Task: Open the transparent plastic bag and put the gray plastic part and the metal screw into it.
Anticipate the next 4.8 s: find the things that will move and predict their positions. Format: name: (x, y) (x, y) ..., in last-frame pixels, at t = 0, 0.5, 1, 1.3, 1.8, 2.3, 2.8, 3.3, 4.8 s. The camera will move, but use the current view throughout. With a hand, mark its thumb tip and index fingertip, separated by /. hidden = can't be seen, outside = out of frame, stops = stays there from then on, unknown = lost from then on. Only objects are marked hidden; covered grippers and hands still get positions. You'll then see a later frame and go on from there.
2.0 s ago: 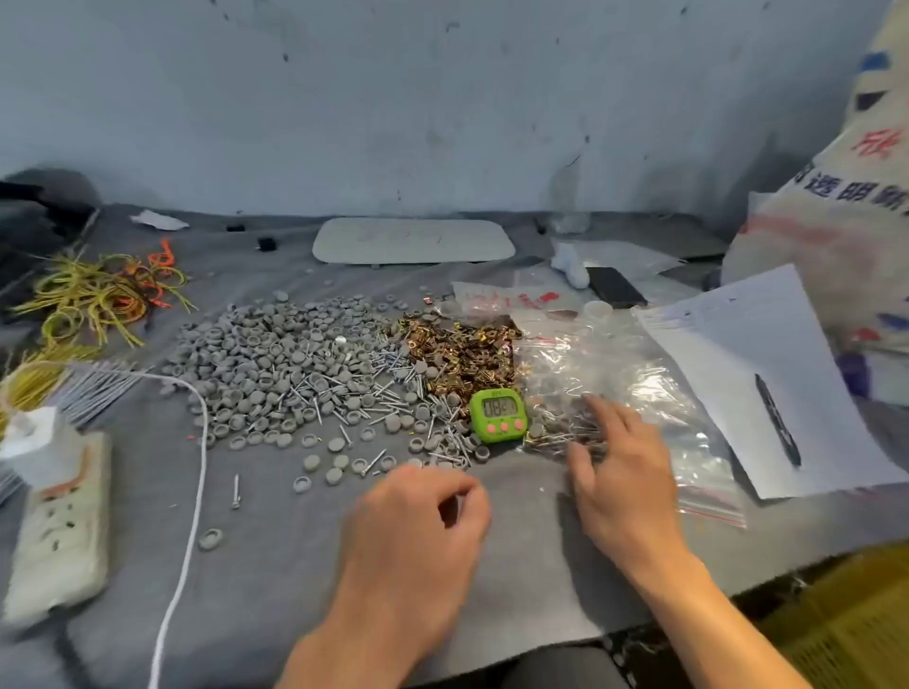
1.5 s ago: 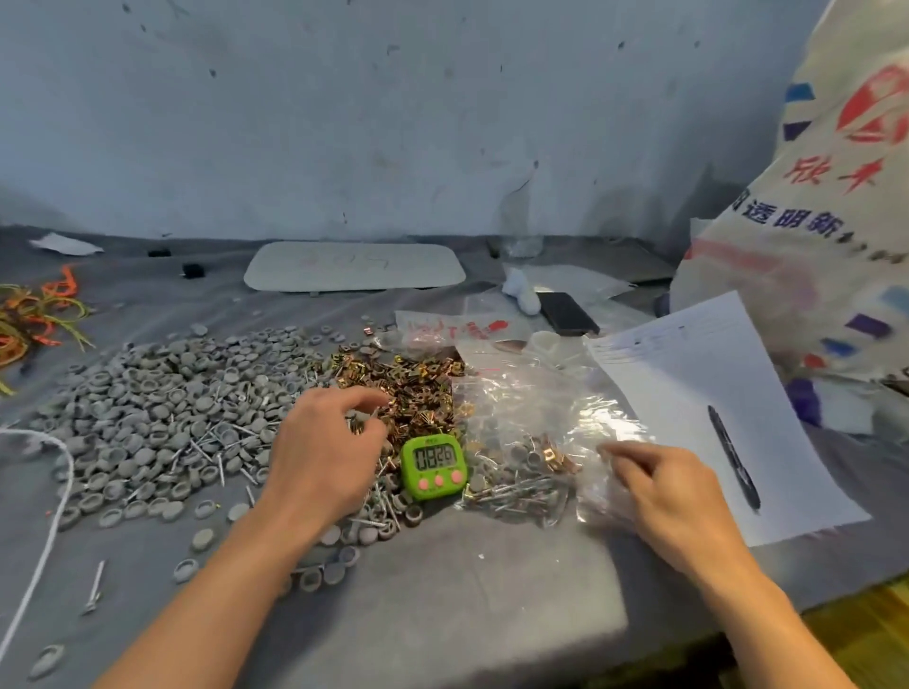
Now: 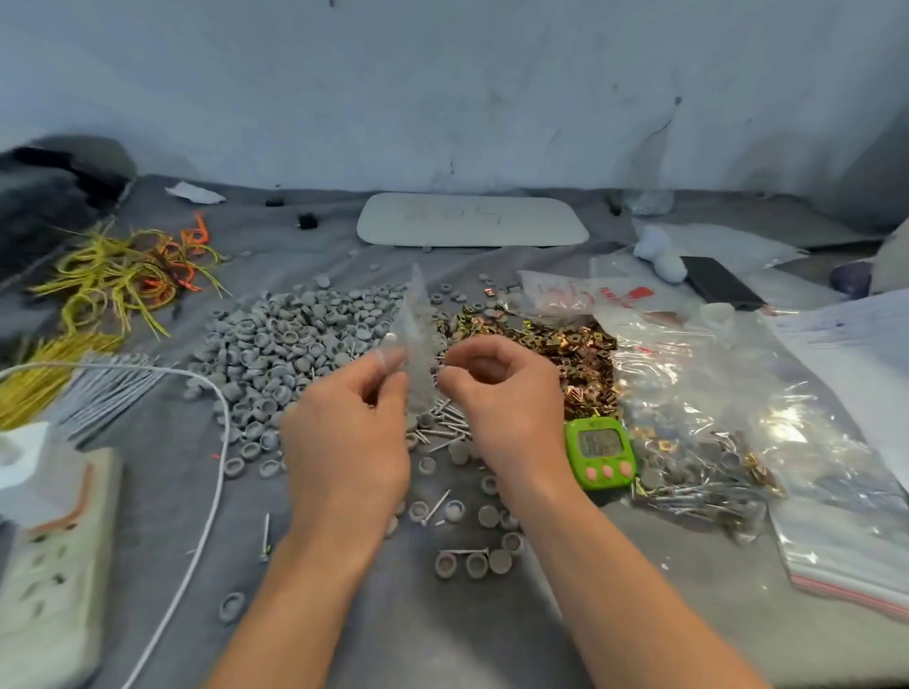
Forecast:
small transparent zip bag: (415, 341) (363, 366) (377, 347) (434, 368) (385, 358) (409, 368) (419, 363) (415, 361) (398, 381)
left hand: (403, 366)/(411, 350) (410, 424)/(425, 405) (435, 395)/(431, 384) (484, 418)/(483, 421) (404, 382)/(407, 407) (441, 403)/(443, 412) (446, 406)/(459, 409) (382, 372)/(385, 384) (467, 446)/(461, 345)
right hand: (440, 376)/(440, 359) (400, 383)/(381, 399) (418, 370)/(410, 400) (474, 374)/(475, 419) (416, 368)/(416, 400) (442, 380)/(449, 425) (455, 394)/(457, 427) (460, 376)/(471, 414) (445, 384)/(390, 380)

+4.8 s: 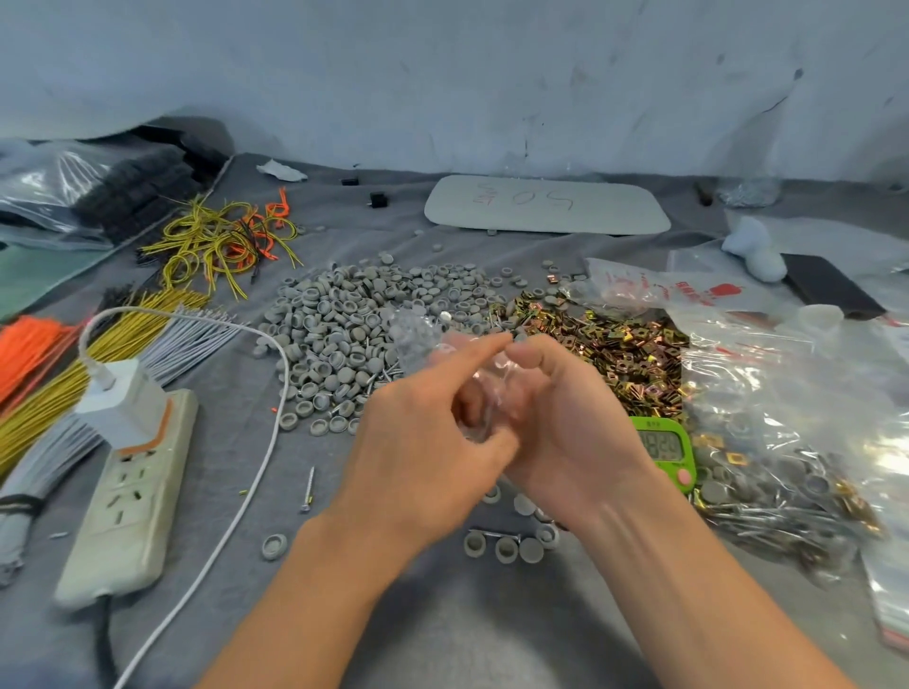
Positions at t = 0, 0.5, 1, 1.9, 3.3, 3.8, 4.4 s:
small transparent zip bag: (443, 355) (434, 384) (365, 373) (378, 371) (407, 377) (423, 377) (431, 362)
gray plastic caps: hidden hidden hidden (493, 328) (473, 365) (475, 356) hidden
left hand: (508, 430)/(513, 324) (398, 422)/(424, 350) (326, 423)/(350, 336) (351, 420)/(358, 338) (382, 413)/(395, 339) (413, 397)/(416, 335) (464, 384)/(443, 347)
right hand: (490, 362)/(437, 355) (525, 322)/(481, 359) (408, 326)/(423, 289) (476, 297)/(464, 302) (472, 381)/(452, 352) (482, 377)/(462, 354) (462, 361)/(393, 360)

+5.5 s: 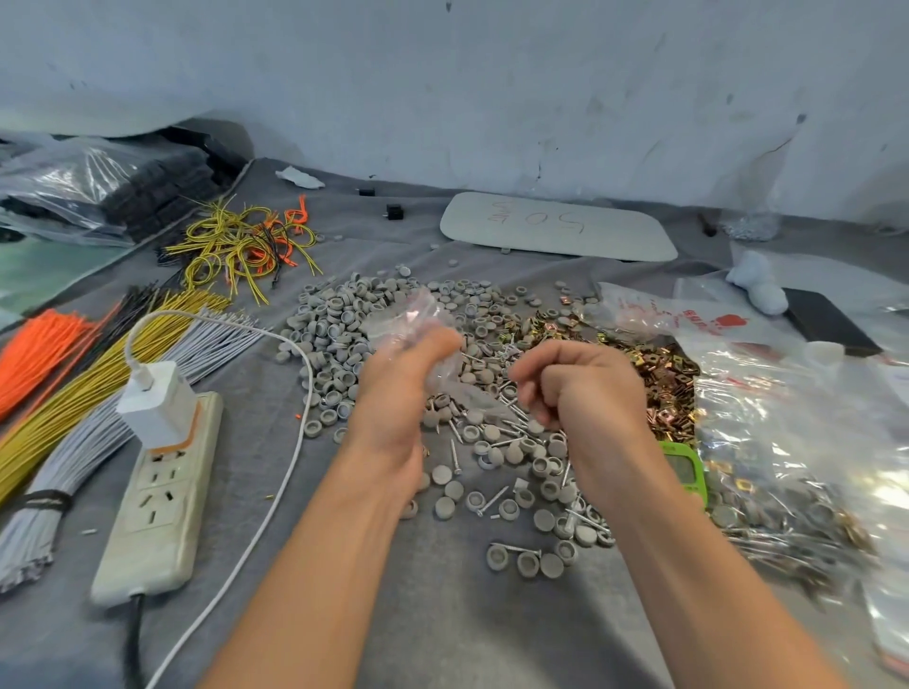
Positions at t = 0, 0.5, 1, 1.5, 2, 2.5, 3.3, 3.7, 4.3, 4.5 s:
small transparent zip bag: (423, 341) (426, 353) (413, 376) (416, 339) (451, 386) (454, 391) (469, 396) (407, 345) (448, 376) (453, 378)
gray plastic caps: (476, 396) (455, 399) (457, 421) hidden hidden hidden hidden hidden hidden hidden
left hand: (469, 339)/(463, 333) (447, 324)/(461, 330) (370, 297)/(409, 304) (455, 374)/(423, 300) (452, 426)/(451, 353) (459, 427)/(455, 364) (503, 418)/(486, 359) (425, 358)/(397, 310) (443, 373)/(432, 350) (442, 370)/(435, 349)
right hand: (546, 408)/(506, 386) (451, 410)/(482, 447) (458, 452)/(482, 468) (556, 435)/(522, 446) (541, 463)/(508, 455) (511, 450)/(485, 448) (482, 396)/(441, 376) (557, 347)/(527, 344) (523, 407)/(530, 406) (526, 417)/(528, 426)

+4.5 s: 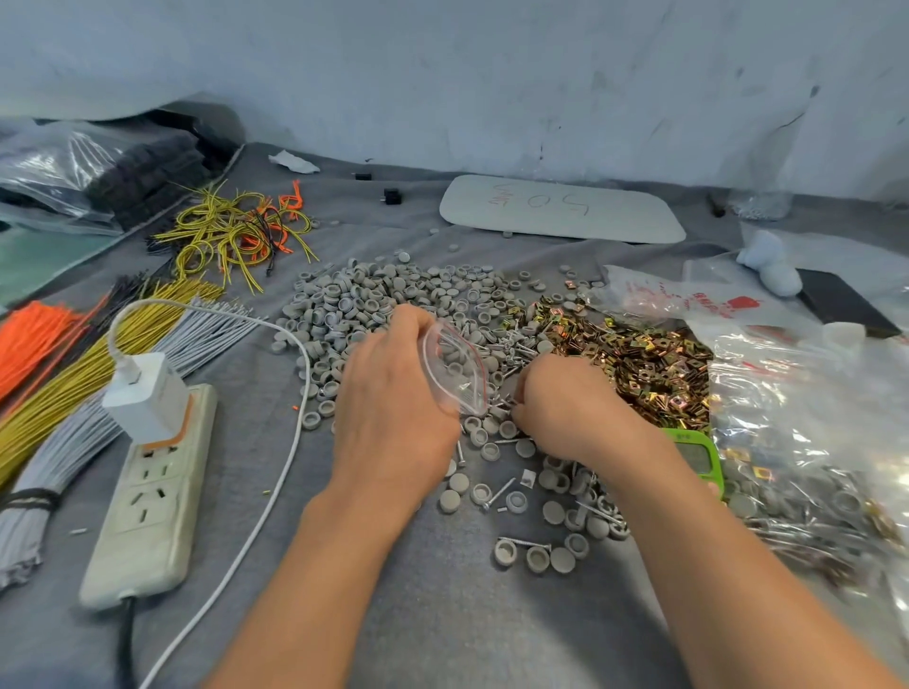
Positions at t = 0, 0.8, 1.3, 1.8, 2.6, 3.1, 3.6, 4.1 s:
small transparent zip bag: (454, 369) (474, 386) (496, 388) (463, 380) (374, 326) (437, 360) (457, 365) (457, 371)
silver metal screws: hidden (545, 374) (500, 361) (486, 368) hidden hidden hidden hidden
left hand: (443, 361)/(435, 340) (469, 400)/(461, 363) (510, 412)/(498, 364) (500, 396)/(463, 354) (407, 319)/(369, 283) (452, 380)/(427, 344) (472, 379)/(446, 348) (480, 384)/(444, 353)
right hand: (530, 408)/(533, 418) (532, 393)/(530, 385) (493, 380)/(488, 383) (493, 370)/(460, 359) (530, 392)/(510, 394) (532, 415)/(544, 409) (524, 375)/(531, 389) (538, 399)/(540, 406)

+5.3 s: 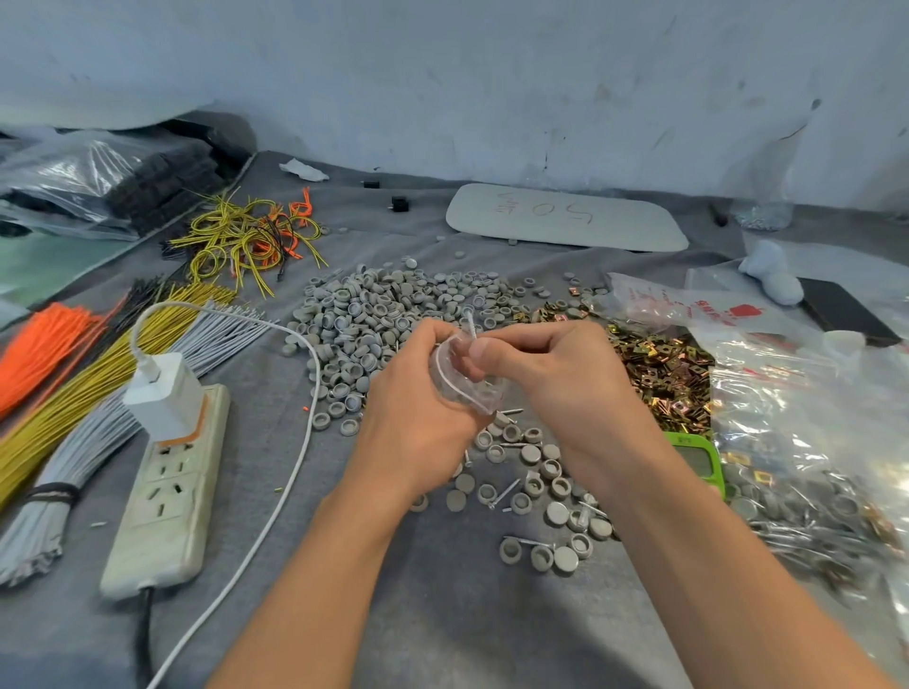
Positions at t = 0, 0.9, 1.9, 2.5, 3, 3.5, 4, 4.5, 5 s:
small transparent zip bag: (466, 378) (414, 339) (510, 378) (550, 386) (551, 430) (547, 426) (550, 427) (553, 429) (544, 397)
brass metal clips: hidden hidden hidden (592, 373) (578, 387) (568, 385) (572, 383) stops
left hand: (501, 388)/(470, 356) (449, 328)/(419, 304) (512, 414)/(488, 334) (595, 398)/(578, 321) (571, 395)/(593, 361) (563, 395)/(580, 357) (568, 395)/(578, 375) (568, 403)/(584, 380) (549, 392)/(561, 352)
right hand: (467, 352)/(462, 346) (581, 357)/(564, 361) (638, 400)/(625, 387) (600, 368)/(588, 372) (573, 410)/(566, 380) (572, 390)/(566, 378) (569, 407)/(573, 381) stops

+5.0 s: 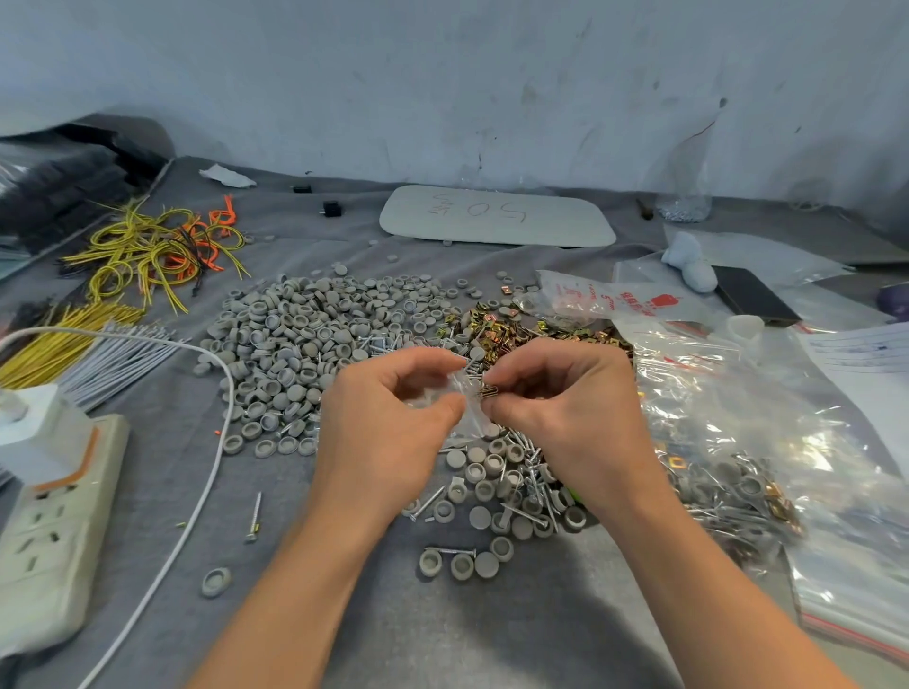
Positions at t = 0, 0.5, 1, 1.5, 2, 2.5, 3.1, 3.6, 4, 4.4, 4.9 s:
small transparent zip bag: (454, 403) (448, 392) (444, 398) (449, 445) stops
brass metal clips: (487, 389) (506, 365) (475, 370) (499, 349) (467, 368) (467, 373) (461, 376) (469, 374) (471, 369) (466, 382) (475, 381)
left hand: (466, 397)/(472, 355) (468, 430)/(448, 329) (489, 421)/(455, 351) (498, 440)/(476, 315) (468, 378)/(469, 361) (468, 376)/(469, 373) (453, 370)/(461, 391) (457, 374)/(480, 361) (473, 391)/(480, 356) (470, 398)/(467, 356) (475, 401)/(473, 361)
right hand: (478, 406)/(483, 380) (505, 377)/(505, 366) (478, 378)/(472, 376) (500, 360)/(486, 354) (458, 386)/(448, 386) (463, 387)/(446, 403) (460, 394)/(464, 366) (464, 387)/(469, 375) (471, 384)/(469, 382) (465, 402)/(459, 373) (476, 398)/(468, 371)

